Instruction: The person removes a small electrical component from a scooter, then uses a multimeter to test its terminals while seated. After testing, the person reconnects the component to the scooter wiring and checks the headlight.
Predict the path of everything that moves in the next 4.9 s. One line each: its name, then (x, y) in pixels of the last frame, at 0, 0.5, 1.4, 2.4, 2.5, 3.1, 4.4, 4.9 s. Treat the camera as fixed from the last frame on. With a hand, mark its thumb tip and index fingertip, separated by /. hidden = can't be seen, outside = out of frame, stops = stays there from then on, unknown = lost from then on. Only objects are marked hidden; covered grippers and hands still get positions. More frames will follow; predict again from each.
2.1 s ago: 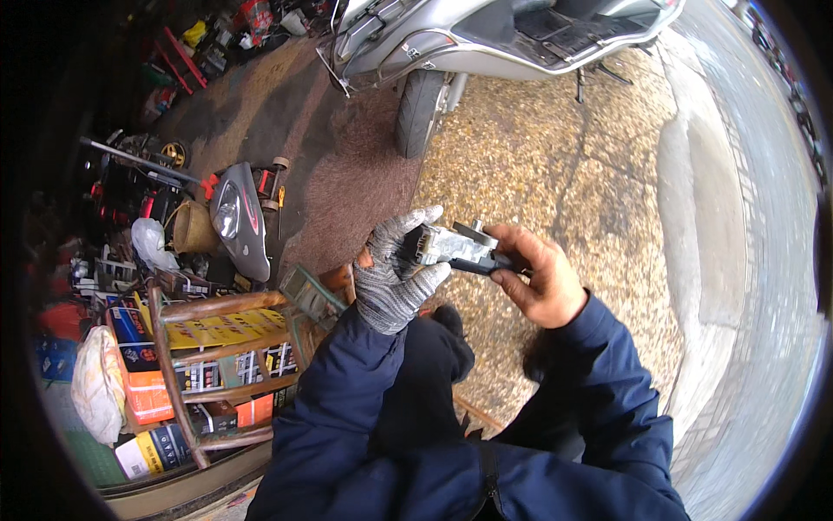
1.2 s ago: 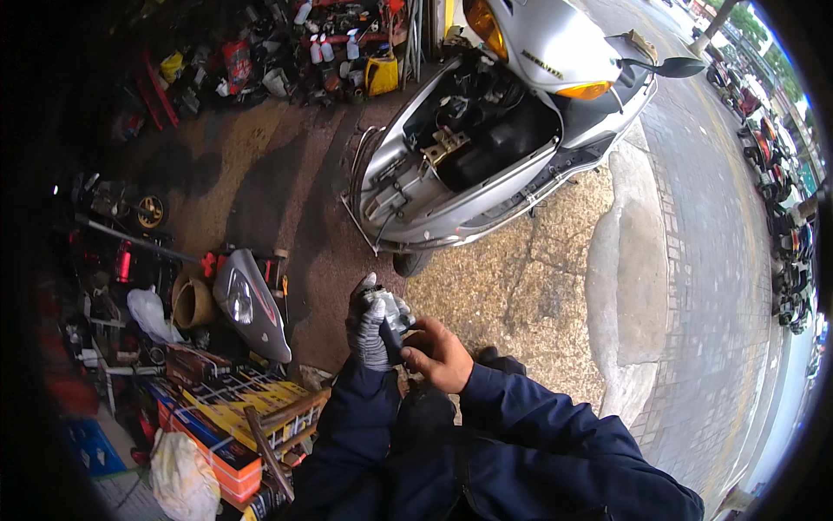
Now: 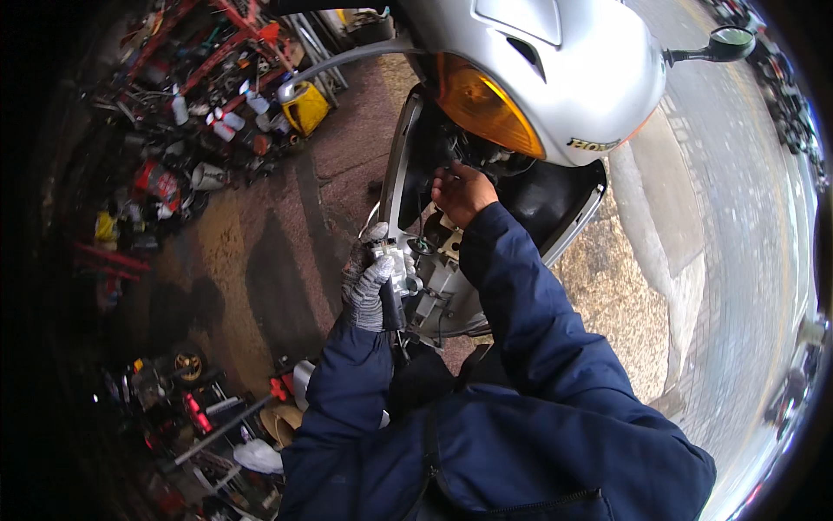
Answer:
silver and black ignition switch with keys: (393, 279) (377, 247) (394, 227) (394, 229) (394, 229) (395, 229) (403, 225) (404, 222)
left hand: (381, 258)/(380, 224) (378, 224)/(379, 193) (400, 217)/(411, 191) (400, 218)/(411, 191) (400, 218)/(412, 192) (400, 215)/(412, 191) (413, 219)/(410, 185) (413, 212)/(413, 182)
right hand: (455, 162)/(446, 168) (430, 203)/(430, 209) (432, 210)/(426, 203) (427, 208)/(424, 203) (427, 208)/(424, 202) (415, 205)/(418, 210) (422, 201)/(420, 202) (428, 198)/(428, 187)

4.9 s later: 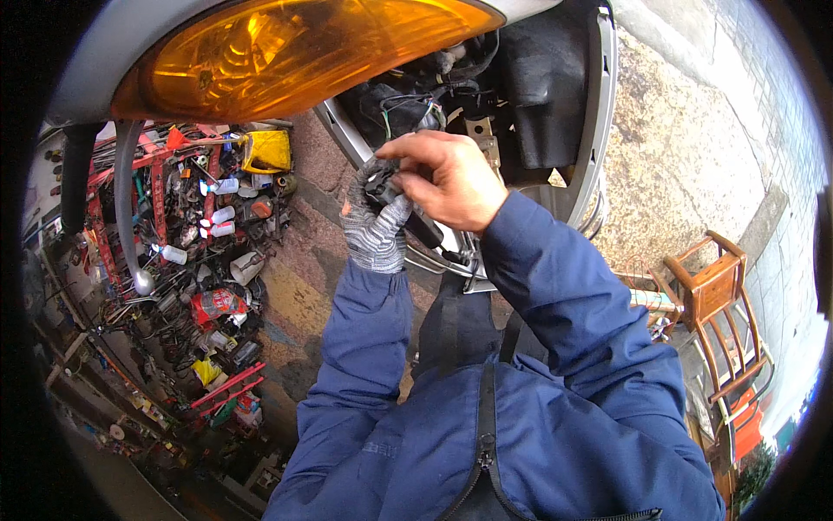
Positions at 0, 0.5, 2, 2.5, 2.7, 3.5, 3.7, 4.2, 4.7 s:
silver and black ignition switch with keys: (406, 214) (407, 214) (400, 201) (400, 202) (392, 208) (389, 217) (394, 213) (400, 210) (408, 208)
thin ignition wire leads: (391, 151) (394, 150) (399, 145) (391, 124) (390, 124) (391, 127) (393, 126) (390, 125) (398, 141)
left hand: (407, 197)/(382, 162) (402, 196)/(382, 158) (410, 195)/(378, 161) (390, 190)/(392, 149) (391, 188)/(391, 152) (390, 189)/(382, 155) (390, 185)/(383, 159) (398, 182)/(387, 150) (405, 185)/(388, 150)
right hand: (404, 178)/(394, 165) (408, 176)/(397, 171) (416, 185)/(403, 170) (410, 162)/(396, 151) (409, 162)/(395, 153) (403, 168)/(394, 158) (402, 167)/(395, 159) (409, 160)/(400, 152) (406, 159)/(408, 166)

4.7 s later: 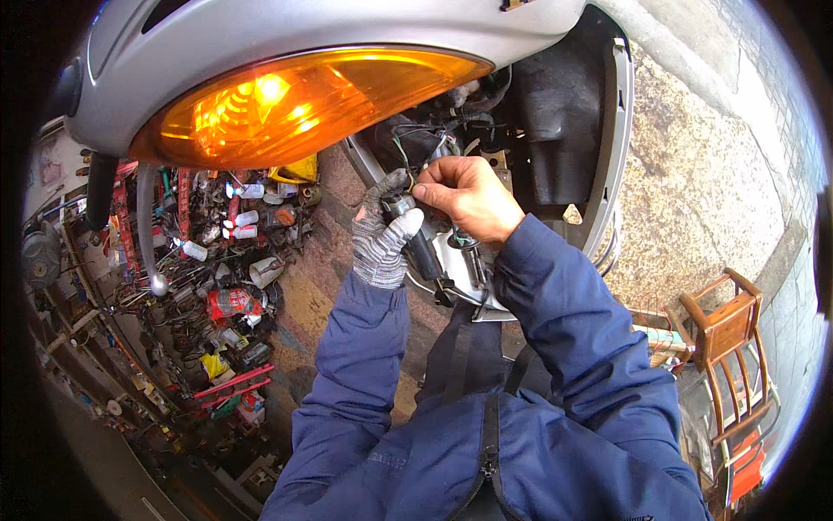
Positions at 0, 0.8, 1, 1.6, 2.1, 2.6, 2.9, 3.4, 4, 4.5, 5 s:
silver and black ignition switch with keys: (416, 237) (413, 238) (409, 238) (414, 229) (425, 224) (422, 227) (425, 228) (430, 232) (426, 227) (418, 225) (400, 207)
thin ignition wire leads: (409, 172) (404, 166) (400, 166) (400, 165) (400, 165) (400, 165) (400, 165) (400, 165) (400, 165) (417, 211) (392, 174)
left hand: (414, 215)/(402, 179) (410, 209)/(402, 176) (406, 206)/(403, 175) (401, 205)/(393, 170) (415, 191)/(408, 173) (424, 197)/(409, 168) (430, 202)/(415, 173) (436, 210)/(420, 177) (427, 220)/(421, 184) (427, 214)/(419, 177) (413, 213)/(411, 168)
right hand: (415, 190)/(418, 197) (420, 194)/(408, 181) (417, 194)/(405, 184) (421, 252)/(435, 209) (424, 266)/(439, 228) (411, 272)/(446, 222) (415, 277)/(454, 228) (421, 277)/(454, 230) (419, 266)/(444, 237) (444, 218)/(451, 210) (416, 178)/(418, 186)

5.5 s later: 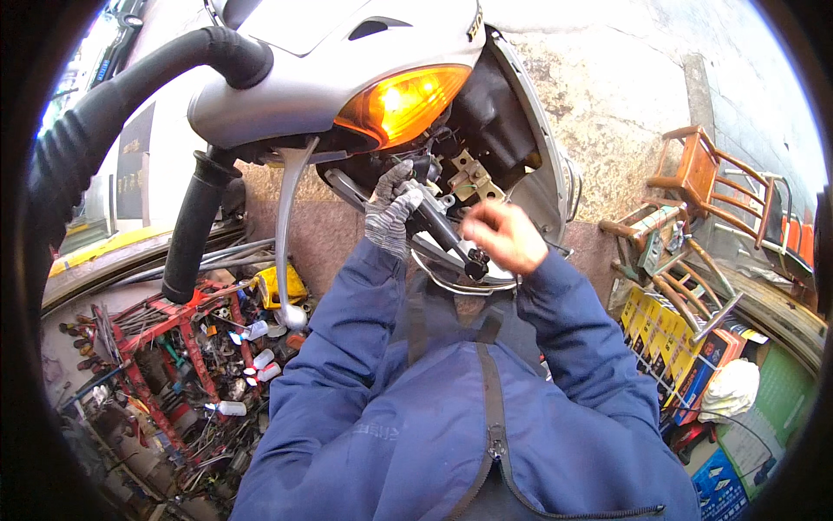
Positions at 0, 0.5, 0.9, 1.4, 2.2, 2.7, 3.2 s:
silver and black ignition switch with keys: (431, 212) (438, 207) (434, 208) (432, 210) (429, 214) (412, 220) (409, 235)
thin ignition wire leads: (406, 159) (406, 159) (406, 159) (406, 159) (406, 159) (406, 159) (404, 182)
left hand: (417, 197)/(407, 168) (420, 179)/(408, 157) (419, 185)/(405, 160) (416, 192)/(401, 160) (414, 190)/(405, 171) (399, 187)/(400, 184) (414, 221)/(403, 194)
right hand: (458, 231)/(465, 228) (473, 249)/(482, 236) (472, 254)/(480, 251) (462, 254)/(464, 255) (444, 252)/(458, 235) (443, 245)/(448, 239) (411, 195)/(412, 196)

